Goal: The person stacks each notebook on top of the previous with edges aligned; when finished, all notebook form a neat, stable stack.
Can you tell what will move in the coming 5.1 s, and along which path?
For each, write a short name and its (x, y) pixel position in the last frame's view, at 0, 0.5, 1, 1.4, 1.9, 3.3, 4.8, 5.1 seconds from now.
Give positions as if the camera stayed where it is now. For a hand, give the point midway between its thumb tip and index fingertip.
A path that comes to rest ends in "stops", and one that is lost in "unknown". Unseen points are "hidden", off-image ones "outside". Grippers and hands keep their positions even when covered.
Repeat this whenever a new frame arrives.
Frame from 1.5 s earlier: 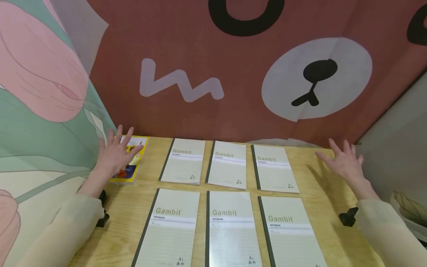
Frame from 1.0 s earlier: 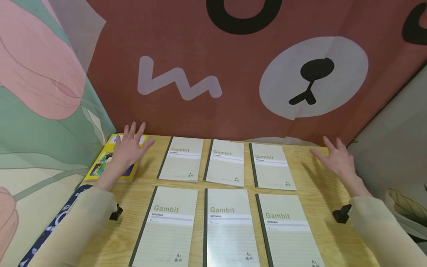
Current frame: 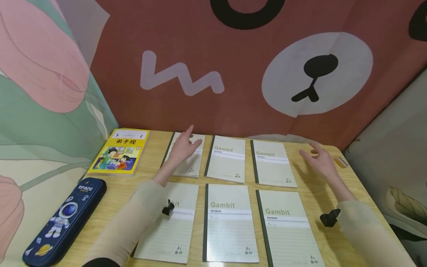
white Gambit notebook: (273, 162) (273, 162) (273, 162) (273, 162) (274, 160) (233, 150) (227, 156) (227, 156)
left hand: (198, 132) (226, 144) (245, 154) (256, 160) (260, 169) (216, 157) (208, 166) (209, 168)
right hand: (308, 146) (303, 151) (297, 154) (295, 159) (293, 166) (253, 156) (245, 163) (245, 163)

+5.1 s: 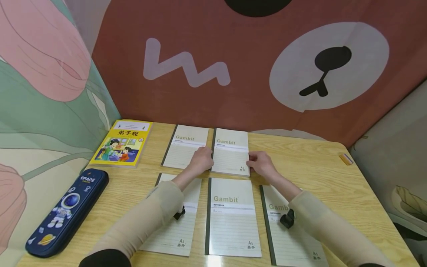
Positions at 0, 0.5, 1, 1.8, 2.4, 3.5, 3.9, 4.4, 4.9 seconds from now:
left hand: (212, 162) (212, 160) (212, 161) (212, 160) (213, 159) (174, 137) (168, 142) (168, 146) (168, 151)
right hand: (249, 158) (249, 157) (250, 156) (249, 161) (250, 166) (213, 141) (205, 145) (204, 146) (205, 153)

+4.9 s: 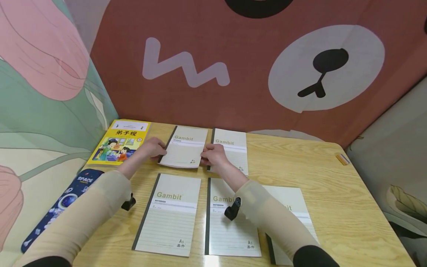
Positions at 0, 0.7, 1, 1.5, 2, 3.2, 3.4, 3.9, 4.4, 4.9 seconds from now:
white Gambit notebook: (184, 147) (196, 144) (208, 145) (224, 145) (230, 148) stops
left hand: (167, 151) (177, 150) (190, 150) (207, 151) (213, 152) (212, 154) (212, 155) (212, 157) (214, 148) (252, 168)
right hand: (204, 153) (215, 147) (226, 148) (243, 149) (247, 151) (247, 153) (247, 154) (246, 156) (254, 154) (279, 165)

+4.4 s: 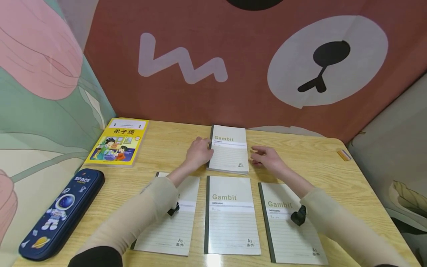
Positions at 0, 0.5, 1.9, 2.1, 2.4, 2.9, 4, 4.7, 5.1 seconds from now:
white Gambit notebook: (290, 222) (290, 222) (293, 222) (293, 219) (291, 209) (293, 196) (248, 149) (231, 144) (228, 146)
left hand: (213, 146) (251, 166) (273, 187) (273, 189) (274, 191) (273, 182) (229, 139) (214, 136) (213, 137)
right hand: (253, 151) (279, 162) (306, 189) (307, 190) (309, 186) (307, 172) (271, 135) (252, 136) (249, 137)

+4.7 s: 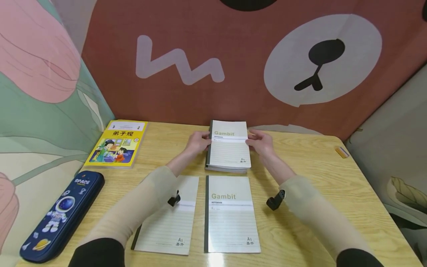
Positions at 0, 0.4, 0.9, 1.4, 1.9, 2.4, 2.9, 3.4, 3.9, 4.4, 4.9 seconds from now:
left hand: (212, 136) (211, 137) (213, 138) (212, 138) (211, 139) (211, 139) (212, 140) (210, 140) (202, 144) (201, 162) (208, 177)
right hand: (249, 135) (247, 137) (248, 137) (247, 139) (246, 140) (247, 141) (247, 142) (249, 143) (257, 154) (258, 168) (253, 179)

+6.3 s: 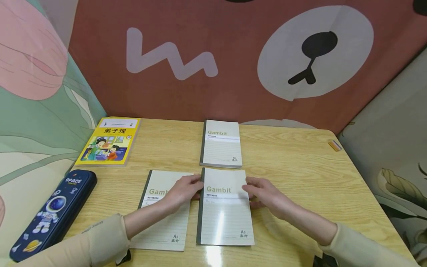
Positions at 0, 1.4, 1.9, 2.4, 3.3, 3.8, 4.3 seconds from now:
white Gambit notebook: (225, 205) (226, 164) (224, 148) (224, 140) stops
left hand: (204, 181) (206, 148) (207, 137) stops
right hand: (246, 184) (249, 151) (246, 137) (244, 131) (241, 133) stops

